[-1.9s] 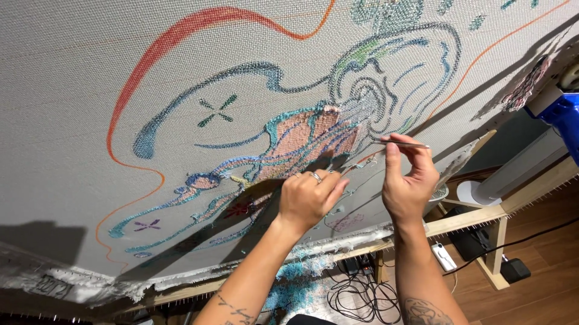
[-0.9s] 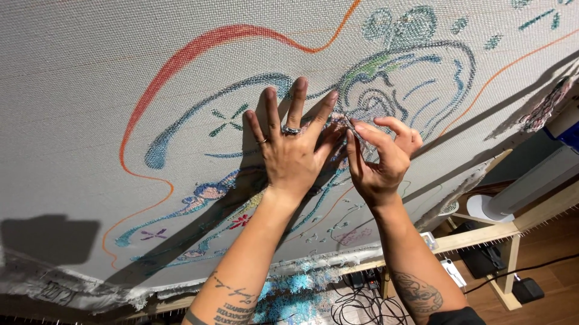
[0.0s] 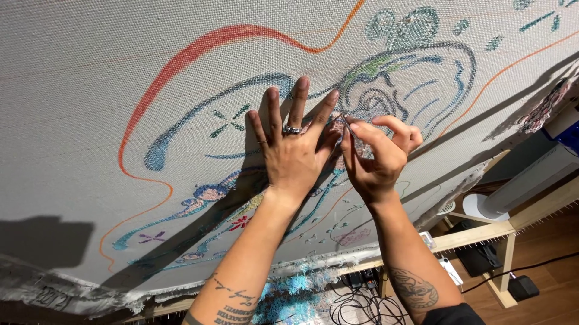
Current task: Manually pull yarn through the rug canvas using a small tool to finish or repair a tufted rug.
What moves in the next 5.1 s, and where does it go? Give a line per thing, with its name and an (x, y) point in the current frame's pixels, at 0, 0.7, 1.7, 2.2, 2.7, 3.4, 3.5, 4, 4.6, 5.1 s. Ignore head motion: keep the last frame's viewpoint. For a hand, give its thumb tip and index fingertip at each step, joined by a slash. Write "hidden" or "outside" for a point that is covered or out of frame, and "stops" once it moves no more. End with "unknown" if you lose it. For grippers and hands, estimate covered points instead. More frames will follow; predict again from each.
small metal tweezers: (354, 133) (353, 134) (379, 132) (356, 136) (370, 140) (390, 139) (386, 144) (363, 137) (360, 133) (365, 133)
left hand: (345, 136)/(341, 96) (343, 133)/(341, 96) (342, 136)/(340, 98) (343, 136)/(340, 99) (343, 135)/(342, 99) (342, 137)/(341, 101) (342, 136)/(342, 100) (341, 137)/(339, 101) (336, 145)/(337, 108) (336, 145)/(337, 107)
right hand: (344, 128)/(348, 124) (343, 128)/(349, 126) (370, 128)/(375, 127) (348, 127)/(351, 127) (359, 132)/(366, 134) (382, 132)/(390, 132) (373, 132)/(380, 134) (355, 129)/(358, 128) (352, 126)/(357, 130) (355, 128)/(362, 127)

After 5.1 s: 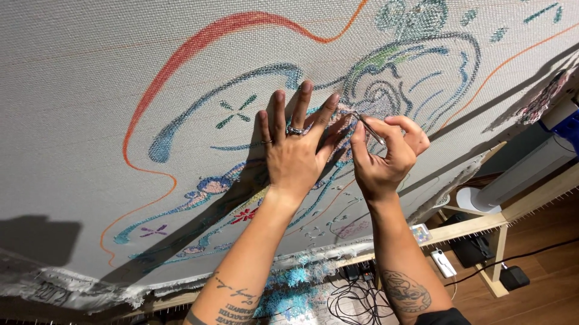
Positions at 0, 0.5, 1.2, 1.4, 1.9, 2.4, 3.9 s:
small metal tweezers: (369, 127) (395, 137) (382, 133) (388, 136) (377, 133) (365, 131) (386, 145)
right hand: (359, 121)/(366, 121) (386, 121)/(391, 122) (373, 122)/(378, 124) (378, 125)/(387, 127) (368, 122)/(372, 122) (359, 125)/(364, 124) (376, 131)/(383, 128)

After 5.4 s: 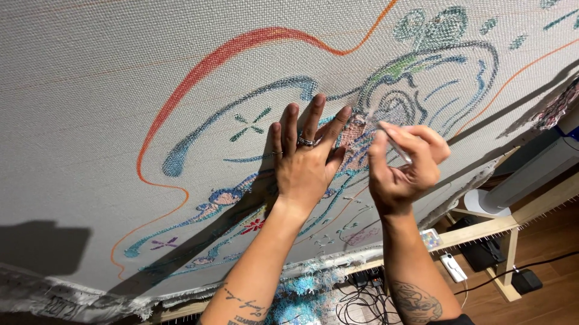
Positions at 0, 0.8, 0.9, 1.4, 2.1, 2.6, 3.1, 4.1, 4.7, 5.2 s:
small metal tweezers: (393, 143) (382, 140) (370, 137) (391, 142) (380, 139) (380, 140) (367, 138) (384, 138) (365, 134) (368, 134)
right hand: (379, 130)/(386, 130) (370, 130)/(376, 129) (362, 129)/(367, 129) (375, 130)/(383, 129) (370, 129)/(376, 129) (370, 127)/(371, 130) (357, 130)/(360, 131) (377, 126)/(379, 127) (359, 127)/(364, 128) (357, 128)/(364, 130)

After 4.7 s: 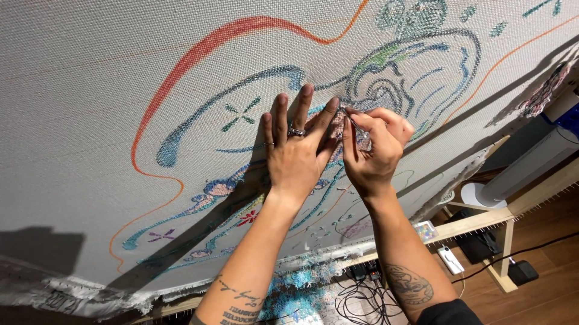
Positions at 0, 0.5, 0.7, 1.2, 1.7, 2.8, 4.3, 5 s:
small metal tweezers: (354, 124) (357, 124) (358, 125) (357, 125) (382, 127) (359, 128) (359, 125) (360, 123)
right hand: (348, 116)/(353, 118) (346, 118)/(353, 119) (349, 116)/(356, 117) (347, 118)/(354, 120) (373, 119)/(376, 120) (350, 120)/(353, 120) stops

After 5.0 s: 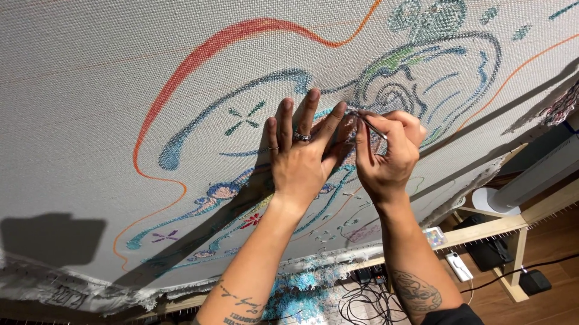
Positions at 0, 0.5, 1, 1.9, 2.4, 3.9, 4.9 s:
small metal tweezers: (371, 125) (374, 126) (377, 139) (394, 132) (374, 131) (379, 133) (381, 135)
right hand: (360, 120)/(362, 119) (365, 121)/(371, 118) (362, 134)/(366, 132) (378, 128)/(386, 125) (361, 122)/(367, 122) (366, 123)/(374, 126) (371, 125)/(376, 127)

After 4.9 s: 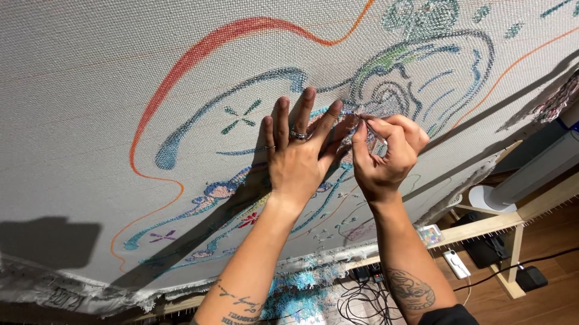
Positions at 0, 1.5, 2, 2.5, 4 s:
small metal tweezers: (374, 131) (407, 140) (394, 140) (380, 149) (364, 130)
left hand: (342, 144)/(343, 105) (342, 146)/(342, 109) (346, 148)/(345, 113) (340, 151)/(340, 118) (329, 171)/(323, 133)
right hand: (363, 120)/(368, 123) (392, 129)/(398, 130) (377, 133)/(385, 130) (364, 141)/(368, 139) (357, 122)/(359, 127)

